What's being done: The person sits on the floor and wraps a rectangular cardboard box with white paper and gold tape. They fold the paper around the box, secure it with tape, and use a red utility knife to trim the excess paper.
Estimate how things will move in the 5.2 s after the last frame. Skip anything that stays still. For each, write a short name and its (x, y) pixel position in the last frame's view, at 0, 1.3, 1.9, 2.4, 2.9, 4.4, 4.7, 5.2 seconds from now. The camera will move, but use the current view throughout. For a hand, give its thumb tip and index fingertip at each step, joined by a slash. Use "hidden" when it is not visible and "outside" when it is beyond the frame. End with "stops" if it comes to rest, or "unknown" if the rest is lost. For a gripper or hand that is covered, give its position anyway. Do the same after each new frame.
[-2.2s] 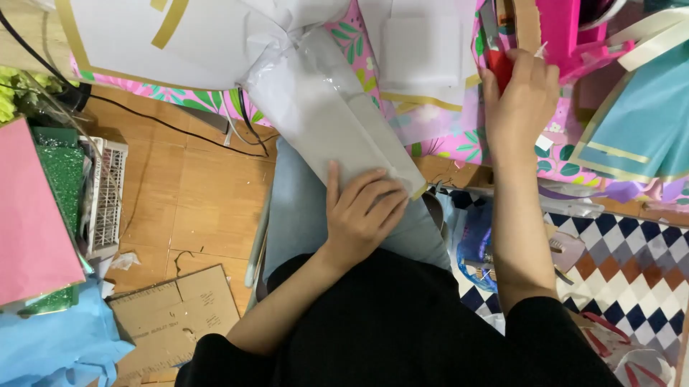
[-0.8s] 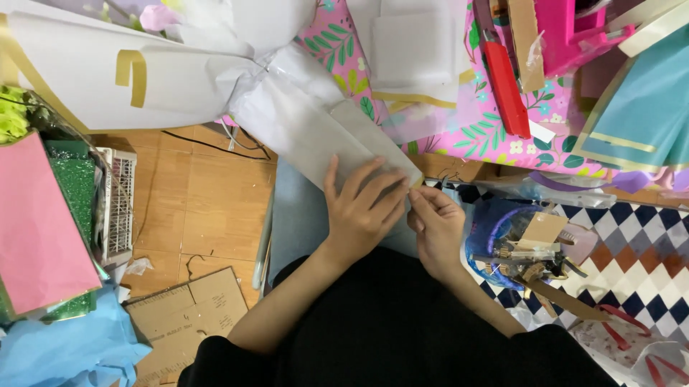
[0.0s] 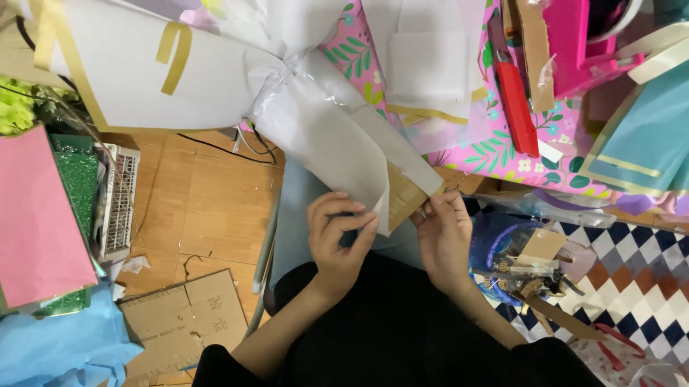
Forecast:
white gold-trimmed bouquet with cardboard base: (280, 73) (266, 99) (384, 81) (384, 63) (392, 65) (398, 70) (407, 84) (396, 96)
white rectangular paper sheet: (332, 148) (284, 181) (364, 171) (364, 167) (373, 172) (347, 192) (317, 188) (315, 191)
left hand: (376, 216)/(371, 215) (337, 232)/(295, 190) (400, 168)/(387, 170) (396, 154)/(384, 160) (404, 153)/(393, 160) (333, 164)/(332, 170) (268, 171)/(259, 166) (300, 176)/(276, 151)
right hand: (436, 196)/(436, 205) (318, 180)/(343, 119) (392, 172)/(432, 125) (415, 154)/(439, 116) (417, 144)/(432, 108) (414, 113)/(436, 96) (413, 134)/(465, 101) (358, 198)/(409, 127)

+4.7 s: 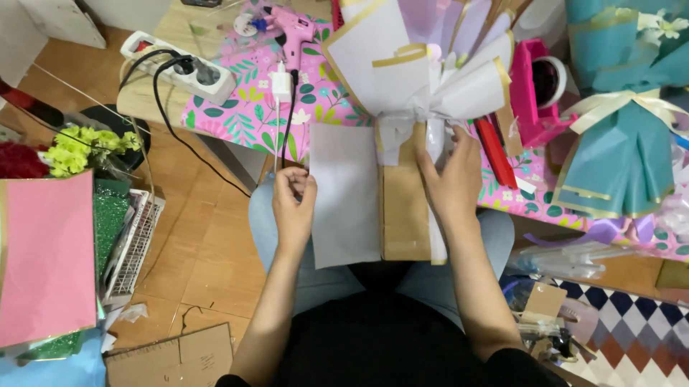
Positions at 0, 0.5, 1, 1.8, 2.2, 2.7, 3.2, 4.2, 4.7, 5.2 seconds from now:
white gold-trimmed bouquet with cardboard base: (415, 116) (399, 122) (380, 101) (424, 73) (407, 97) (410, 101) (453, 69) (376, 52) (265, 43) (277, 31)
white rectangular paper sheet: (344, 195) (341, 201) (349, 196) (366, 169) (369, 196) (379, 184) (384, 218) (302, 224) (307, 198) (361, 167)
left hand: (309, 178)/(302, 174) (331, 186)/(311, 171) (332, 184)/(324, 174) (356, 152)/(334, 138) (374, 152)/(356, 123) (365, 144)/(360, 148) (341, 155)/(335, 163) (241, 191)/(236, 196) (248, 156)/(241, 161) (351, 111)/(341, 106)
right hand: (420, 150)/(455, 127) (377, 200)/(417, 146) (387, 189)/(408, 132) (414, 170)/(448, 108) (411, 190)/(427, 127) (416, 189)/(439, 128) (440, 155)/(483, 103) (384, 133)/(400, 73) (309, 119)/(294, 59) (400, 153)/(395, 124)

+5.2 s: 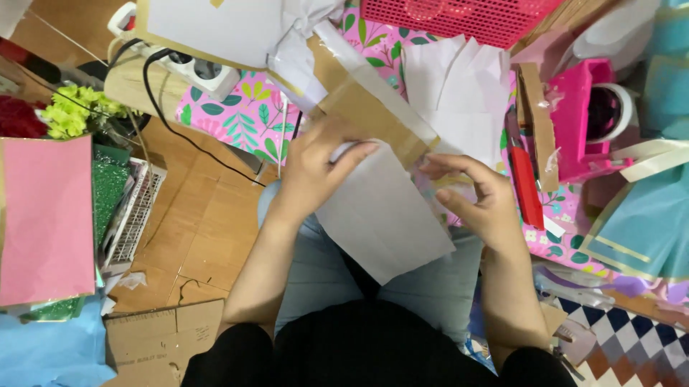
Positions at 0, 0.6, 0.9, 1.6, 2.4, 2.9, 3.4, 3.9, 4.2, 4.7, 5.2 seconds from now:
white rectangular paper sheet: (382, 213) (452, 178) (457, 87) (429, 116) (390, 119) (371, 109) (369, 108) (367, 105) (369, 111) (374, 118) (393, 135)
strip of clear tape: hidden hidden hidden hidden hidden hidden hidden (398, 177) (421, 154) (462, 129) (482, 153)
left hand: (378, 144)/(367, 138) (480, 127)/(466, 130) (362, 73)/(407, 41) (405, 174)/(343, 97) (394, 184)/(390, 146) (388, 194)/(378, 145) (392, 189)/(371, 144) (386, 191)/(365, 146) (381, 194)/(364, 149) (376, 197)/(360, 151) (369, 186)/(362, 151)
right hand: (429, 193)/(427, 157) (498, 126)/(498, 129) (539, 75)/(519, 71) (439, 169)/(441, 175) (412, 178)/(405, 183) (405, 175)/(406, 174) (397, 174)/(397, 176) (404, 165)/(403, 168) (436, 145)/(435, 148) (503, 123)/(498, 127) (532, 152)/(523, 151)

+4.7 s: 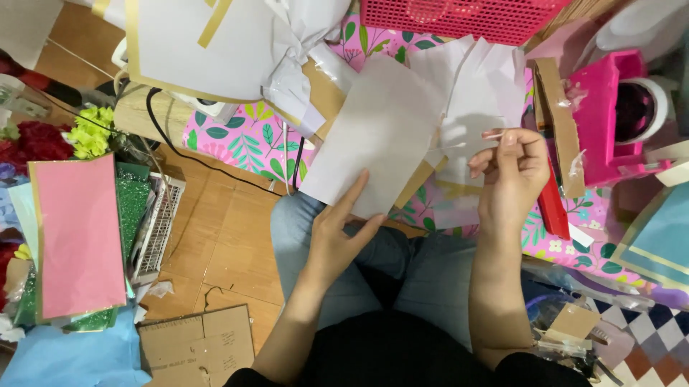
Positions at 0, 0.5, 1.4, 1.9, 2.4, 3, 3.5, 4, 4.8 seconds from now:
white rectangular paper sheet: (375, 138) (396, 153) (387, 141) (385, 144) (388, 143) (393, 152) (397, 158) (401, 166) (393, 167)
strip of clear tape: (469, 141) (501, 162) hidden hidden (425, 183) (463, 164) (498, 157) (526, 153) (634, 163)
left hand: (381, 218)/(361, 173) (373, 207)/(364, 173) (339, 198)/(331, 177) (331, 203)/(321, 178) (346, 208)/(334, 181) (347, 213)/(335, 183) (349, 216)/(337, 185) (361, 217)/(351, 183) (345, 210)/(338, 176)
right hand: (514, 133)/(509, 137) (548, 160)/(538, 159) (437, 194)/(450, 177) (409, 179)/(419, 174) (434, 174)/(435, 176) (467, 159)/(471, 164) (518, 147)/(521, 152) (556, 143)/(557, 149) (650, 169)/(652, 176)

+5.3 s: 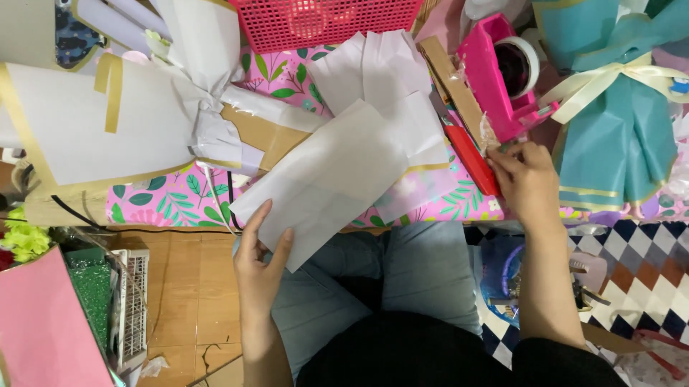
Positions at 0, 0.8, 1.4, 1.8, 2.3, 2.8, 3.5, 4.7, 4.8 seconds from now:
white rectangular paper sheet: (321, 183) (319, 184) (321, 186) (325, 188) (315, 202) (330, 213) (411, 216) (370, 222) (356, 218)
left hand: (285, 236)/(267, 209) (289, 238)/(272, 209) (291, 236)/(276, 208) (298, 243)/(282, 211) (285, 239)/(252, 194) (254, 180)/(269, 161) (367, 276)/(386, 291) (343, 232)/(325, 214) (313, 223)/(294, 211)
right hand: (491, 158)/(490, 154) (497, 145)/(492, 139) (488, 154)/(489, 148) (505, 153)/(507, 155) (373, 179)/(350, 177) (365, 219)/(348, 228) (447, 222)/(434, 221) (389, 290)/(387, 260) (386, 323)/(380, 268)

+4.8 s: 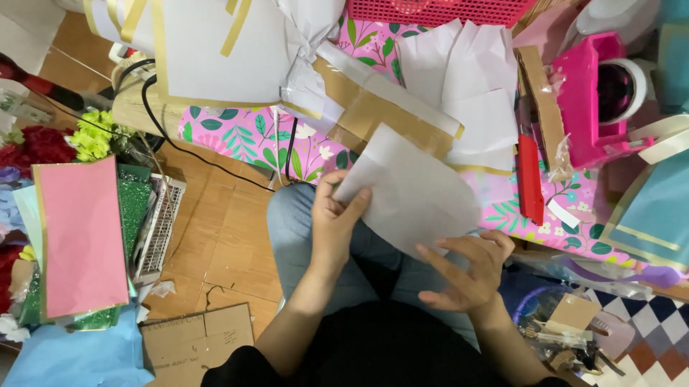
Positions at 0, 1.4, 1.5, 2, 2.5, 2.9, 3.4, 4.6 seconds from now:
white rectangular paper sheet: (409, 196) (375, 181) (373, 179) (381, 174) (388, 172) (388, 173) (386, 174) (390, 171)
strip of clear tape: hidden hidden hidden (418, 153) (425, 148) (431, 136) (426, 109) (563, 165)
left hand: (363, 191)/(348, 175) (425, 190)/(409, 136) (426, 190)/(410, 135) (425, 186)/(408, 136) (417, 163)/(406, 125) stops
right hand: (414, 301)/(421, 249) (421, 167)/(422, 164) (423, 164)/(423, 158) (426, 143)/(423, 139) (433, 142)/(432, 138) (441, 123)/(441, 119) (440, 91)/(438, 90) (577, 163)/(571, 158)

